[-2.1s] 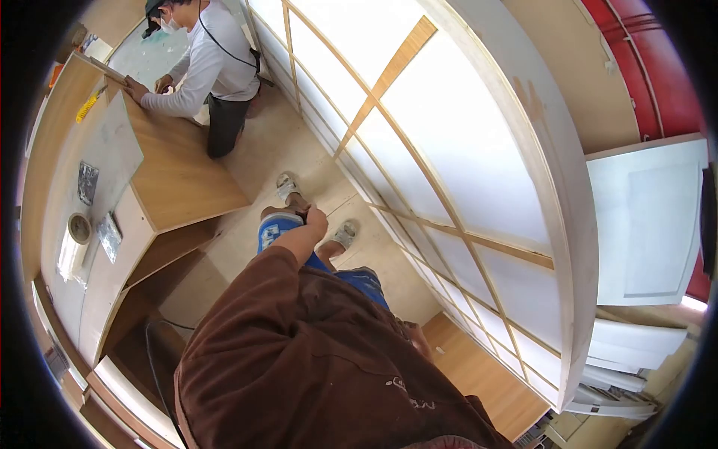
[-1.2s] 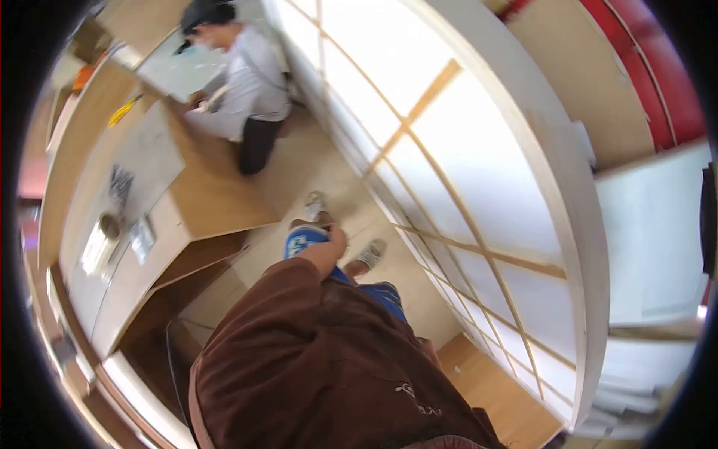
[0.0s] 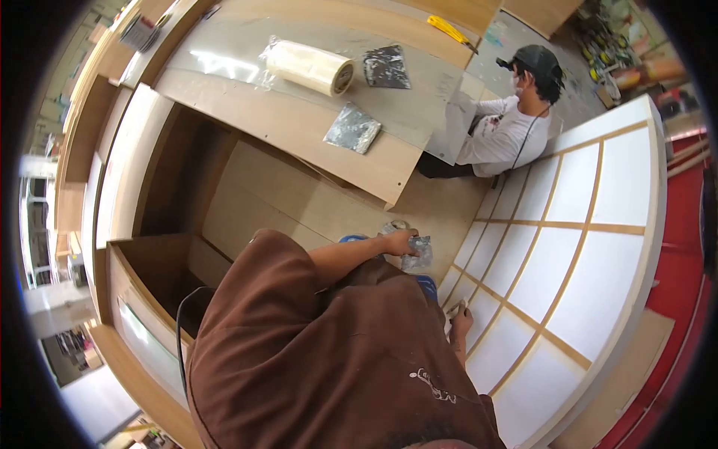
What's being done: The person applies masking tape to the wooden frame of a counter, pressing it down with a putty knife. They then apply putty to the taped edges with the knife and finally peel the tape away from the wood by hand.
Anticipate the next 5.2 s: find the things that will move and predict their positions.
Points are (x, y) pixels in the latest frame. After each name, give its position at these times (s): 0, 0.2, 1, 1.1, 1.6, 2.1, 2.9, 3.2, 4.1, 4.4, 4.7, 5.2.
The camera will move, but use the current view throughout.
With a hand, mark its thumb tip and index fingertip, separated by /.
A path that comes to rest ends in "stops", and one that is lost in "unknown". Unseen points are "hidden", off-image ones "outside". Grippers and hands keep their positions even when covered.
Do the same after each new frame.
roll of masking tape: (457, 310) (459, 296) (397, 302) (390, 296) (341, 281) (277, 263) (253, 268) (259, 295) (231, 380) (224, 406) (224, 410) (230, 404)
putty-stained metal scraper blade: (416, 253) (416, 259) (342, 327) (340, 331) (332, 326) (280, 309) (282, 318) (296, 344) (257, 402) (250, 423) (251, 418) (256, 408)
left hand: (420, 249)/(414, 239) (416, 254)/(410, 249) (355, 296)/(355, 307) (357, 299)/(358, 308) (341, 288)/(348, 283) (278, 284)/(282, 275) (266, 281)/(265, 275) (275, 307)/(272, 300) (230, 390)/(224, 386) (226, 412)/(221, 412) (226, 413)/(225, 411) (232, 407)/(233, 405)
right hand: (464, 297)/(455, 307) (464, 283)/(461, 291) (401, 294)/(399, 296) (393, 293)/(390, 294) (345, 295)/(346, 289) (278, 252)/(284, 230) (259, 253)/(263, 254) (263, 286)/(263, 288) (239, 378)/(237, 373) (230, 406)/(227, 401) (229, 414)/(227, 410) (232, 409)/(233, 406)

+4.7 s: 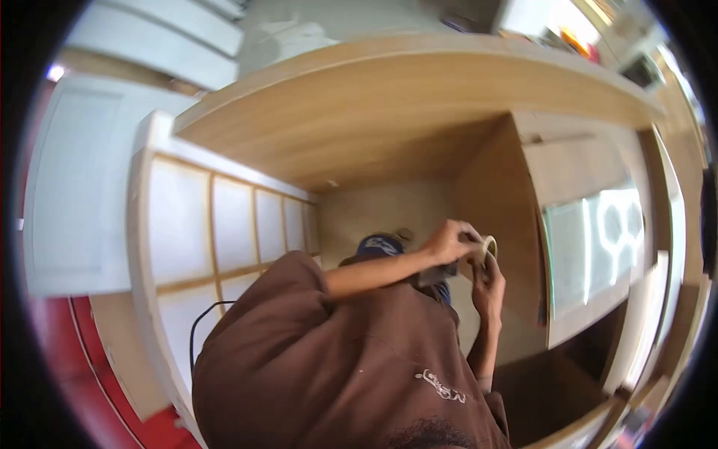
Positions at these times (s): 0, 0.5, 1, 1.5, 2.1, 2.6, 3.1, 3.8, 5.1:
roll of masking tape: (485, 251) (478, 270) (462, 243) (293, 155) (216, 146) (259, 129) (293, 103) (247, 115) (249, 115)
putty-stained metal scraper blade: (438, 273) (437, 284) (418, 255) (291, 199) (233, 161) (219, 145) (241, 146) (207, 140) (201, 139)
left hand: (480, 246)/(480, 237) (473, 253)/(471, 250) (441, 207)/(435, 205) (273, 153)/(272, 151) (199, 143)/(199, 143) (184, 135)/(185, 136) (207, 134)/(211, 133) (177, 140)/(179, 139) (174, 138)/(174, 138)
right hand: (476, 260)/(479, 249) (473, 279)/(473, 267) (459, 249)/(462, 248) (301, 172)/(300, 163) (220, 158)/(221, 150) (256, 128)/(270, 125) (288, 102)/(301, 106) (244, 118)/(255, 119) (245, 117)/(255, 120)

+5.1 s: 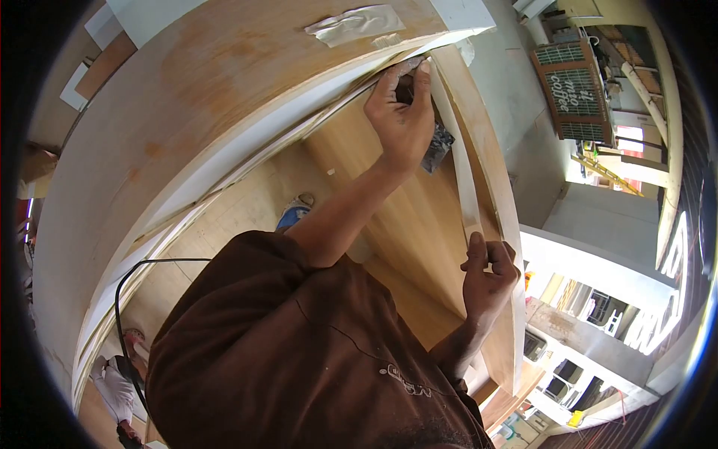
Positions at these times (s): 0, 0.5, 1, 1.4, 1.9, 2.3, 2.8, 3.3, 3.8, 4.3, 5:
roll of masking tape: (476, 240) (472, 239) (473, 238) (471, 236) (471, 232) (471, 232) (471, 231) (470, 233) (453, 246) (472, 242) (471, 238)
putty-stained metal scraper blade: (436, 147) (437, 146) (439, 147) (439, 147) (440, 144) (436, 140) (430, 148) (430, 151) (418, 164) (423, 166) (431, 166)
left hand: (427, 66)/(422, 59) (424, 65)/(422, 59) (422, 63)/(420, 59) (423, 63)/(421, 60) (426, 63)/(421, 59) (424, 64)/(416, 56) (434, 78)/(426, 60) (441, 85)/(431, 57) (440, 96)/(429, 58) (453, 101)/(431, 59) (452, 109)/(422, 63)
right hand: (474, 234)/(471, 253) (473, 233)/(471, 252) (472, 235)/(471, 252) (469, 235)/(470, 252) (469, 234)/(470, 249) (468, 233)/(472, 250) (468, 233)/(472, 249) (467, 233)/(471, 251) (438, 247)/(449, 266) (467, 239)/(469, 257) (456, 248)/(469, 256)

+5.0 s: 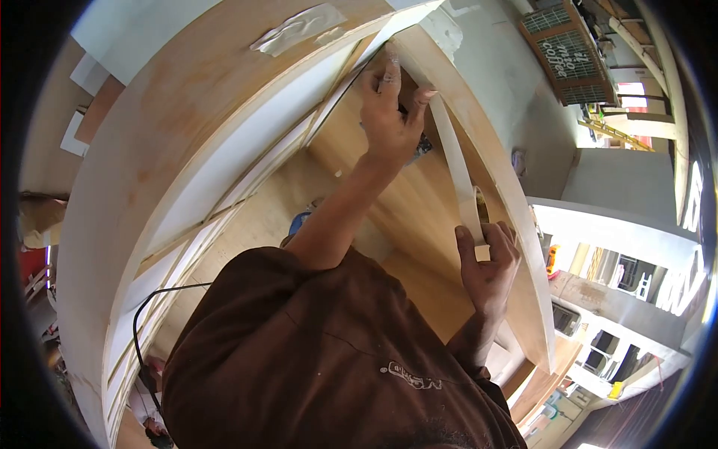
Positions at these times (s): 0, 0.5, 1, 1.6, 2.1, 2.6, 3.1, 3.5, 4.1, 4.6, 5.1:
roll of masking tape: (476, 216) (477, 214) (475, 218) (503, 282) (525, 325) (521, 318) stops
putty-stained metal scraper blade: (421, 148) (416, 151) (414, 151) (413, 159) (404, 163) (410, 173) (413, 179) (421, 188) (448, 224) (459, 239) (468, 251)
left hand: (431, 88)/(390, 48) (433, 94)/(392, 50) (430, 94)/(397, 51) (433, 92)/(396, 47) (432, 90)/(398, 46) (444, 104)/(410, 60) (453, 118)/(416, 66) (459, 127)/(423, 77) (478, 163)/(463, 123) (489, 187)/(470, 142) (496, 199)/(482, 156)
right hand: (461, 227)/(476, 234) (461, 225)/(475, 230) (461, 237)/(474, 237) (493, 287)/(499, 294) (520, 322)/(520, 330) (519, 317)/(520, 313) (530, 311)/(526, 327) (533, 308)/(527, 327) (535, 307)/(529, 319) (534, 308)/(528, 325) (534, 308)/(529, 326)

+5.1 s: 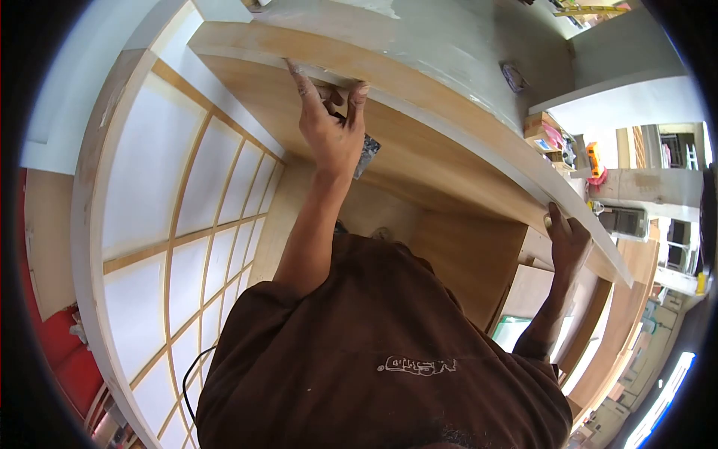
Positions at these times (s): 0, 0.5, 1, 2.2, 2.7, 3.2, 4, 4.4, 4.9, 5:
putty-stained metal scraper blade: (366, 155) (386, 166) (402, 177) (412, 183) (450, 203) (467, 213) (479, 219) (505, 236) (517, 247) (518, 248)
left hand: (363, 83)/(290, 57) (398, 100)/(307, 63) (419, 113)/(330, 70) (426, 117)/(342, 77) (466, 141)/(396, 94) (487, 154)/(418, 103) (506, 168)/(478, 116) (537, 193)/(528, 146) (545, 198)/(547, 159) (544, 198)/(548, 159)

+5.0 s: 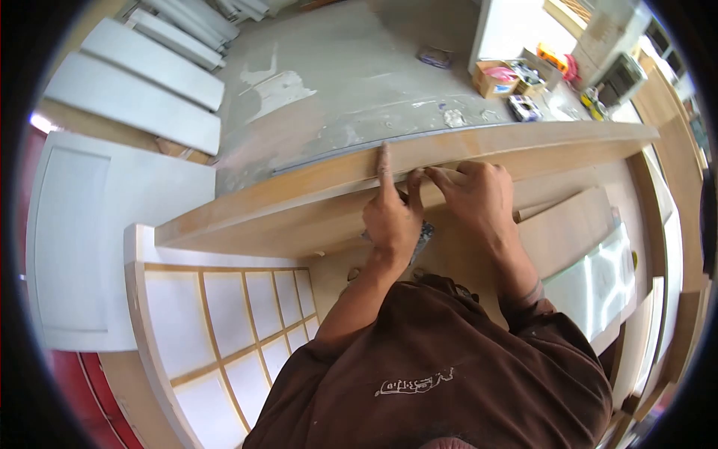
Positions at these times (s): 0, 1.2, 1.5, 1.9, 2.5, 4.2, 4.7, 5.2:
roll of masking tape: (448, 173) (452, 178) (452, 178) (455, 177) (586, 187) hidden hidden hidden
putty-stained metal scraper blade: (423, 239) (369, 213) (355, 207) (349, 201) (353, 205) hidden hidden (356, 213)
left hand: (417, 172)/(379, 143) (399, 213)/(372, 148) (414, 178)/(396, 142) (411, 170)/(392, 146) (408, 178)/(392, 147) unknown
right hand: (433, 171)/(455, 180) (437, 173)/(457, 173) (437, 171)/(457, 167) (445, 178)/(461, 181) (577, 204)/(590, 203) unknown

